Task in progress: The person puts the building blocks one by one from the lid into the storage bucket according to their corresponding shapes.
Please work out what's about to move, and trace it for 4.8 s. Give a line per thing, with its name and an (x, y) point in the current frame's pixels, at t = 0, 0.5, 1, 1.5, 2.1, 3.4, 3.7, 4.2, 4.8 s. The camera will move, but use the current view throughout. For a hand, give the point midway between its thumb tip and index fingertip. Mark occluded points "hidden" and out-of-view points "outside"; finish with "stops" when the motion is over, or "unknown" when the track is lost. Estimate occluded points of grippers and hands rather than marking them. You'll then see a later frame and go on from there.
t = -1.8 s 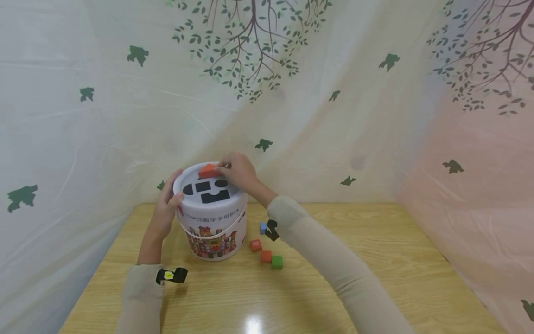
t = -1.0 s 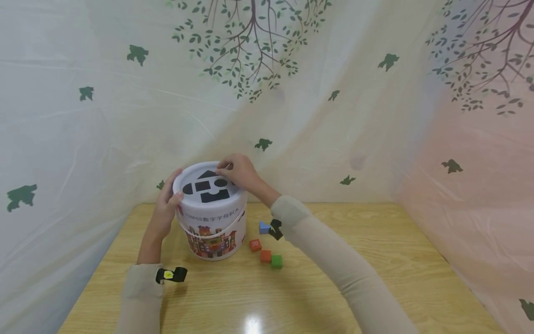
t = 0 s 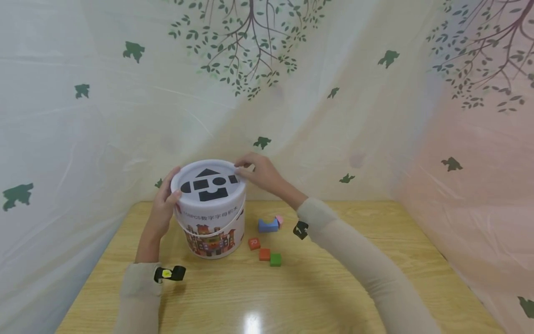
blue arch block: (268, 226) (268, 226) (268, 226) (268, 226) (269, 226) (268, 228) (269, 225) (271, 220) (273, 209)
right hand: (237, 169) (263, 185) (274, 213) (275, 222) (276, 223) (273, 224) (273, 221) (275, 218) (278, 206)

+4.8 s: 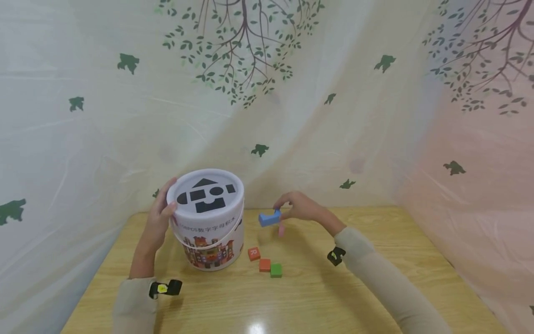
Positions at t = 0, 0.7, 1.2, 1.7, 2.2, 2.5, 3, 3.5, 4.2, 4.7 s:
blue arch block: (270, 219) (266, 192) (259, 178) (238, 177) (221, 187) (214, 196) (209, 201) (209, 202) hidden hidden
right hand: (277, 214) (274, 188) (268, 175) (248, 172) (232, 181) (225, 189) (220, 196) (219, 198) (219, 197) (222, 193)

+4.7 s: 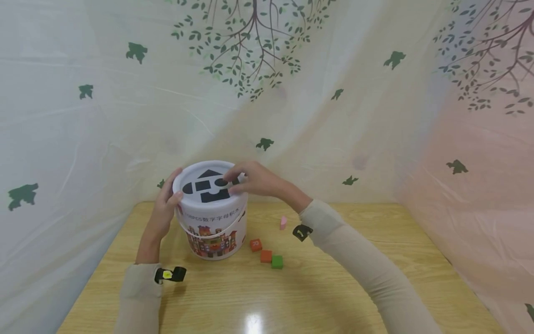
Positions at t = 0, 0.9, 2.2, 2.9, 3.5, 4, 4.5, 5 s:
pink semicircular block: (283, 223) (283, 223) (283, 223) (285, 224) (284, 230) stops
right hand: (228, 186) (256, 180) (285, 216) (285, 220) (285, 231) stops

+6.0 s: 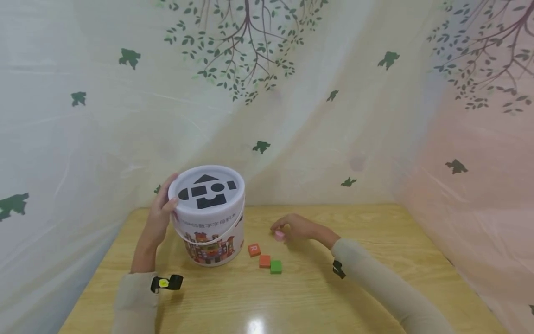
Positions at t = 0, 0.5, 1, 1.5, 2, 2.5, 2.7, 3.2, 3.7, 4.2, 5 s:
pink semicircular block: (279, 235) (279, 234) (277, 228) (276, 222) (276, 217) (271, 195) (268, 188) (245, 174) (213, 179) (196, 184) (187, 187)
right hand: (278, 234) (278, 233) (275, 227) (274, 222) (274, 216) (268, 194) (265, 185) (243, 172) (212, 176) (196, 180) (186, 184)

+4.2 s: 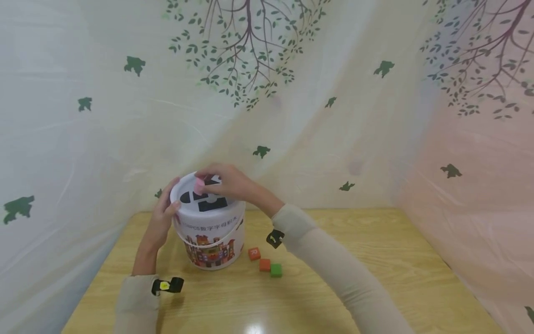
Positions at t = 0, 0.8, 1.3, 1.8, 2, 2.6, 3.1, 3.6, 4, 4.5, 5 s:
pink semicircular block: (199, 186) (190, 190) (186, 192) (185, 194) (185, 194) hidden hidden hidden hidden hidden hidden
right hand: (198, 183) (188, 187) (185, 188) (183, 191) (183, 191) (188, 190) (202, 188) (241, 192) (256, 224) (255, 244) (251, 253)

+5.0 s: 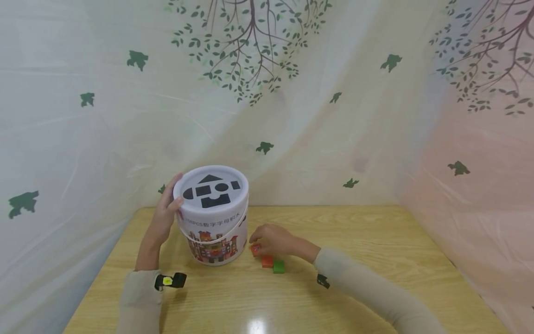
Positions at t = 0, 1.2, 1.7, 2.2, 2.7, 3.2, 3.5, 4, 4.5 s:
orange square block with white number: (256, 250) (259, 248) (260, 248) (259, 248) (260, 248) (263, 245) (265, 242) (271, 226) (274, 214)
right hand: (253, 249) (258, 249) (259, 248) (260, 247) (260, 248) (262, 246) (267, 242) (271, 230) (274, 218)

